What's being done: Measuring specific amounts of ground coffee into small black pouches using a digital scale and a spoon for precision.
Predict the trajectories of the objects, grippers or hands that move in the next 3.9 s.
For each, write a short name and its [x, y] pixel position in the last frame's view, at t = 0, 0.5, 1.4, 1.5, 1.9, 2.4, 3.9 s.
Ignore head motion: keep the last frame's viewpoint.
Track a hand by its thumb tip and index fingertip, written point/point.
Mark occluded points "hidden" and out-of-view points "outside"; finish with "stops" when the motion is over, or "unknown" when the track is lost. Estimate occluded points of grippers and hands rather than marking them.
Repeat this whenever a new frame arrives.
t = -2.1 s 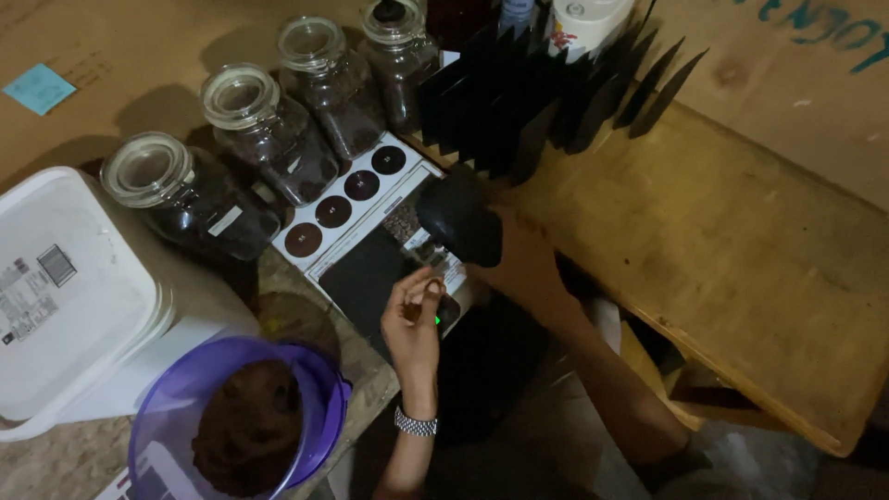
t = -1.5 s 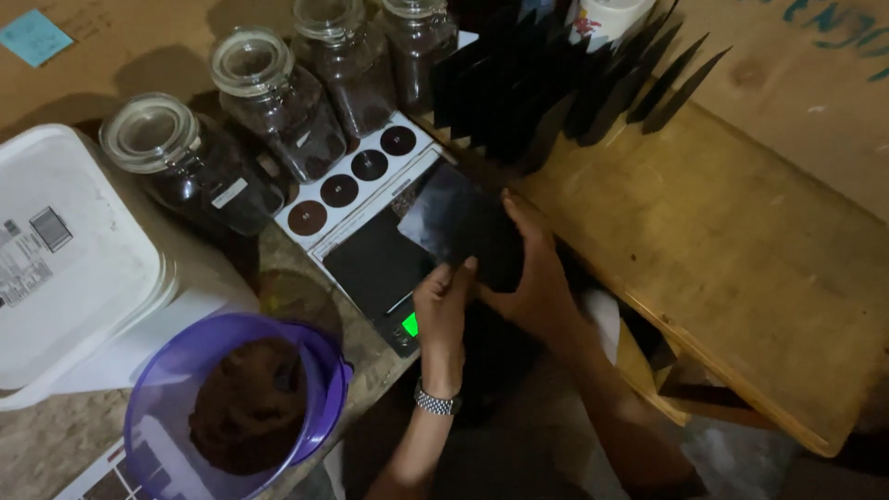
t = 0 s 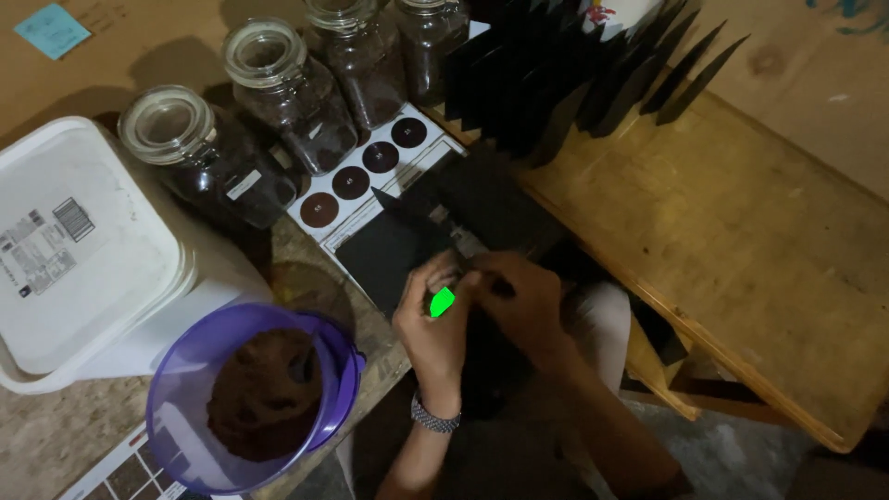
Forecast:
small black pouch: [428, 236] [431, 253] [423, 256] [423, 254] [452, 247] [497, 240] [478, 244]
left hand: [479, 273]/[451, 256] [437, 289]/[434, 268] [443, 243]/[386, 252] [447, 242]/[389, 258] [431, 259]/[378, 260] [431, 266]/[431, 251] [405, 279]/[397, 264]
right hand: [470, 273]/[477, 265] [454, 278]/[463, 272] [485, 263]/[477, 262] [481, 268]/[469, 266] [506, 248]/[518, 259] [547, 211]/[549, 223] [544, 222]/[555, 244]

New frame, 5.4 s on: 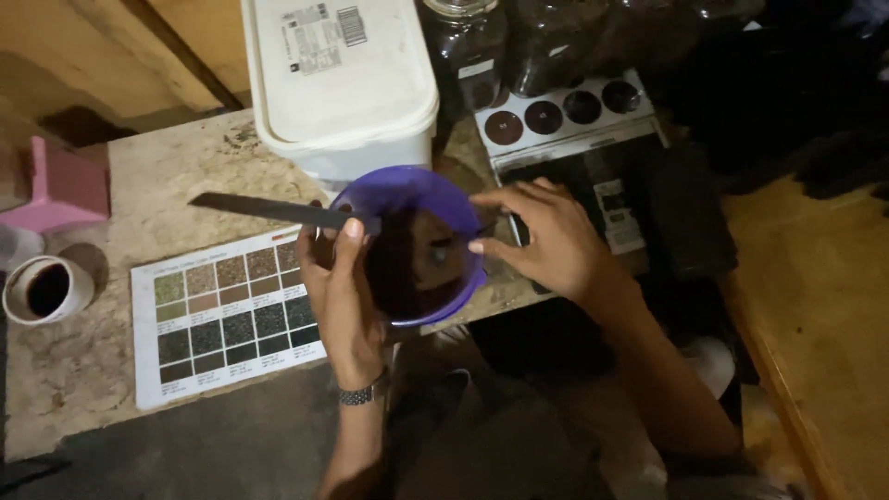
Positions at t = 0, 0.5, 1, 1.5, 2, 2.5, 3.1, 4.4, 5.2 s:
small black pouch: [285, 211] [258, 210] [239, 221] [252, 229] [306, 220] [307, 223] [335, 224] [277, 226] [335, 227]
metal spoon: [461, 243] [445, 239] [409, 227] [427, 236] [466, 217] [448, 214] [433, 218] [451, 239] [450, 215]
left hand: [358, 215]/[318, 205] [335, 215]/[297, 196] [290, 232]/[274, 207] [314, 234]/[280, 213] [352, 228]/[332, 218] [351, 225]/[346, 212] [377, 224]/[357, 203] [326, 226]/[298, 209] [375, 240]/[362, 222]
right hand: [477, 247]/[471, 205] [461, 248]/[469, 250] [400, 226]/[411, 237] [432, 239]/[432, 243] [495, 215]/[491, 208] [468, 206]/[464, 207] [439, 230]/[432, 219] [460, 233]/[466, 231] [470, 206]/[472, 201]

